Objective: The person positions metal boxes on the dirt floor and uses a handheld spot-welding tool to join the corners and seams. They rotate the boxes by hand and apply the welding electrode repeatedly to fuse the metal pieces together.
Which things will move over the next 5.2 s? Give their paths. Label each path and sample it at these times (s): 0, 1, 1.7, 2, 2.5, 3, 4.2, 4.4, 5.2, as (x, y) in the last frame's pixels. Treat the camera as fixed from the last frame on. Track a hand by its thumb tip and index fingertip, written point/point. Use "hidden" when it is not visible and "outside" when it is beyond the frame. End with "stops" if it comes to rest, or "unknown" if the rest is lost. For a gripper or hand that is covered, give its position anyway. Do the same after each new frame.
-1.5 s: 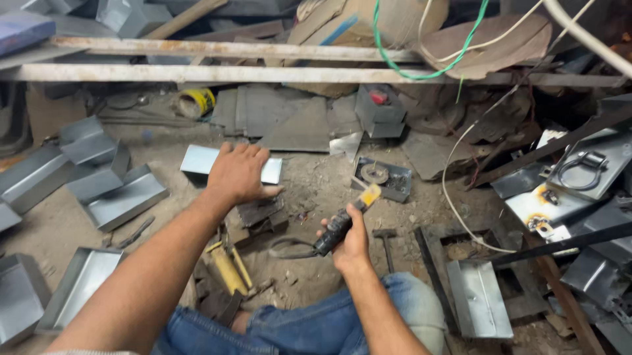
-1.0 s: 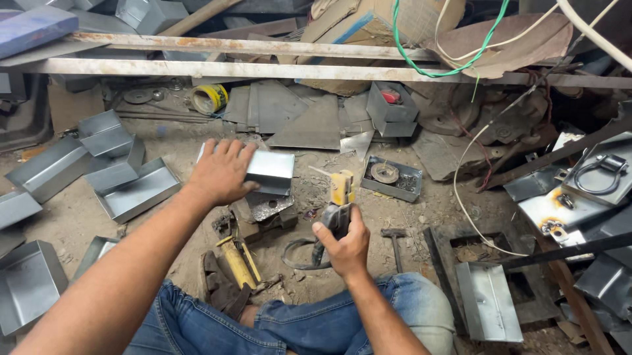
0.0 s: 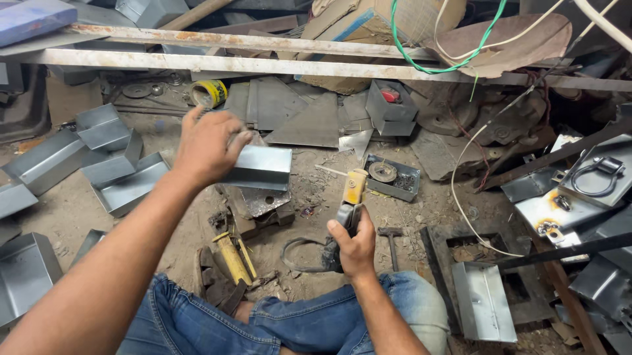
yellow and black welding electrode holder: (349, 208) (318, 210) (317, 212) (317, 212) (323, 213) (326, 208) (329, 211) (329, 211) (340, 207)
left hand: (253, 146)/(248, 140) (234, 176)/(237, 150) (233, 177)/(237, 150) (234, 177)/(237, 150) (235, 177)/(238, 150) (228, 179)/(231, 151) (226, 181)/(230, 155) (225, 181)/(230, 155) (223, 181)/(225, 155)
right hand: (330, 224)/(339, 216) (297, 226)/(312, 218) (298, 226)/(313, 218) (298, 226)/(314, 219) (301, 226)/(316, 219) (304, 218)/(322, 215) (304, 217)/(325, 212) (304, 217)/(325, 211) (321, 210)/(329, 214)

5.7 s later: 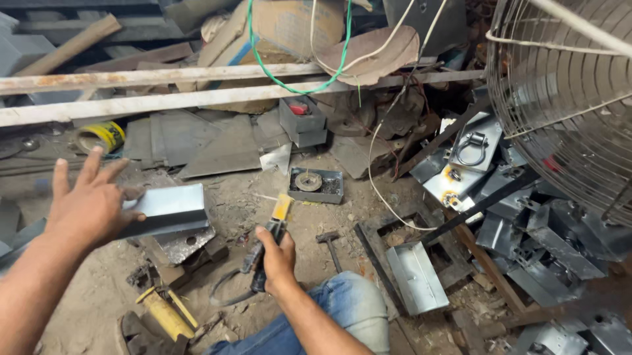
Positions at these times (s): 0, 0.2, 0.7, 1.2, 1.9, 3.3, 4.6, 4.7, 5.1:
galvanized metal box: (154, 212) (155, 211) (161, 209) (164, 210) (163, 210) hidden (145, 202) (149, 205) (154, 207)
yellow and black welding electrode holder: (275, 227) (272, 225) (258, 236) (251, 237) (250, 237) hidden (245, 236) (255, 230) (253, 230)
left hand: (139, 222)/(140, 193) (139, 221)/(141, 193) (149, 219)/(151, 193) (153, 219)/(153, 190) (152, 219)/(152, 190) (150, 218)/(151, 191) (142, 210)/(140, 187) (139, 212)/(140, 186) (144, 217)/(145, 188)
right hand: (257, 231)/(263, 235) (253, 233)/(266, 236) (235, 254)/(252, 240) (230, 257)/(246, 242) (233, 257)/(247, 243) (228, 257)/(244, 242) (226, 252)/(242, 236) (229, 247)/(246, 234) (231, 247)/(246, 238)

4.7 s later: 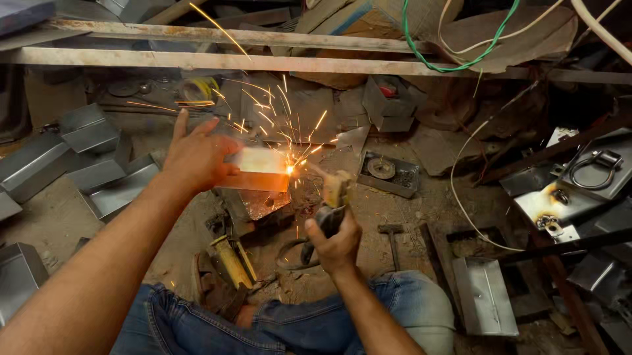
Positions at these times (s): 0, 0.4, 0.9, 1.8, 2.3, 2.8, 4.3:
yellow and black welding electrode holder: (333, 208) (330, 208) (325, 211) (319, 214) (319, 215) (330, 210) (323, 207)
left hand: (236, 173)/(239, 150) (238, 178)/(242, 153) (233, 179)/(247, 150) (307, 288)/(295, 253) (306, 288)/(297, 251) (307, 298)/(297, 260) (294, 349)/(280, 320)
right hand: (308, 219)/(323, 210) (309, 220)/(322, 215) (305, 223)/(319, 218) (298, 229)/(315, 218) (299, 231)/(313, 224) (308, 224)/(323, 214) (303, 220)/(316, 214)

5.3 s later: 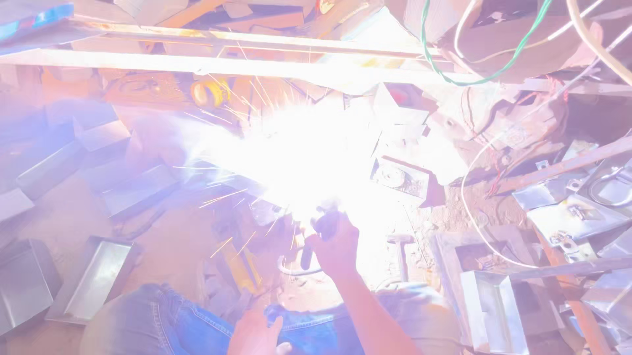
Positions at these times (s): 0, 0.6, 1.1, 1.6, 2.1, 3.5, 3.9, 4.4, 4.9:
yellow and black welding electrode holder: (327, 215) (341, 210) (343, 210) (347, 211) (348, 209) (342, 209) stops
left hand: (288, 344)/(277, 310) (294, 343)/(279, 315) (301, 326)/(280, 301) (300, 326)/(277, 300) (275, 330)/(281, 307) (284, 315)/(285, 296) (282, 322)/(286, 302) (286, 316)/(286, 300) (287, 317)/(286, 299)
right hand: (309, 232)/(320, 219) (317, 219)/(332, 214) (320, 221)/(334, 216) (323, 222)/(339, 218) (323, 220)/(337, 218) (319, 219)/(334, 217) (319, 218)/(333, 215) (319, 220)/(334, 216) (320, 224)/(336, 219)

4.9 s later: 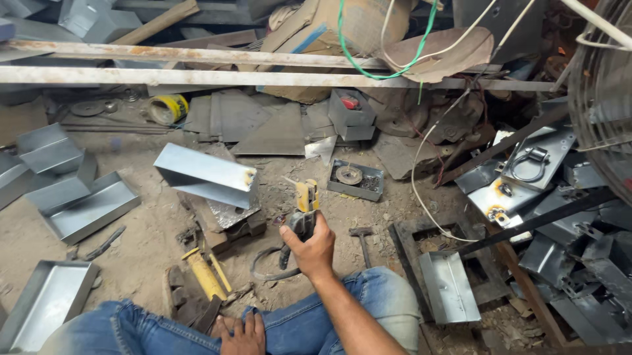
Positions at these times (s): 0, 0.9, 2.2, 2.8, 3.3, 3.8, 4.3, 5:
galvanized metal box: (205, 176) (205, 176) (205, 176) (202, 176) (209, 182) (205, 184) (210, 192) (216, 184)
left hand: (260, 329)/(258, 310) (253, 337)/(252, 312) (253, 345)/(249, 320) (185, 169)/(192, 158) (189, 158)/(199, 161) (214, 208)/(217, 201) (211, 177)/(214, 169) (212, 198)/(218, 161)

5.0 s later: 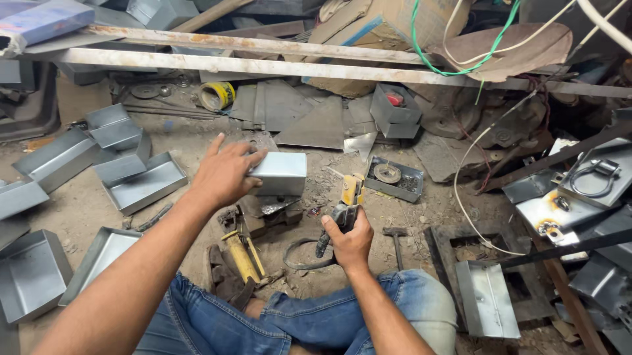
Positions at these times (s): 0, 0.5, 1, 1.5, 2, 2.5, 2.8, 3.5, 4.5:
yellow and black welding electrode holder: (348, 208) (347, 205) (346, 201) (341, 193) (340, 199) (341, 199) (344, 202) (332, 200) (332, 200)
left hand: (258, 186)/(265, 150) (264, 174)/(268, 149) (263, 183)/(268, 161) (259, 182)/(262, 161) stops
right hand: (324, 217)/(339, 214) (324, 214)/(339, 211) (322, 211)/(335, 210) (321, 201)/(334, 201) (321, 207)/(333, 208) (321, 208)/(333, 206) (323, 208)/(336, 208) (312, 208)/(326, 207) (315, 211)/(324, 211)

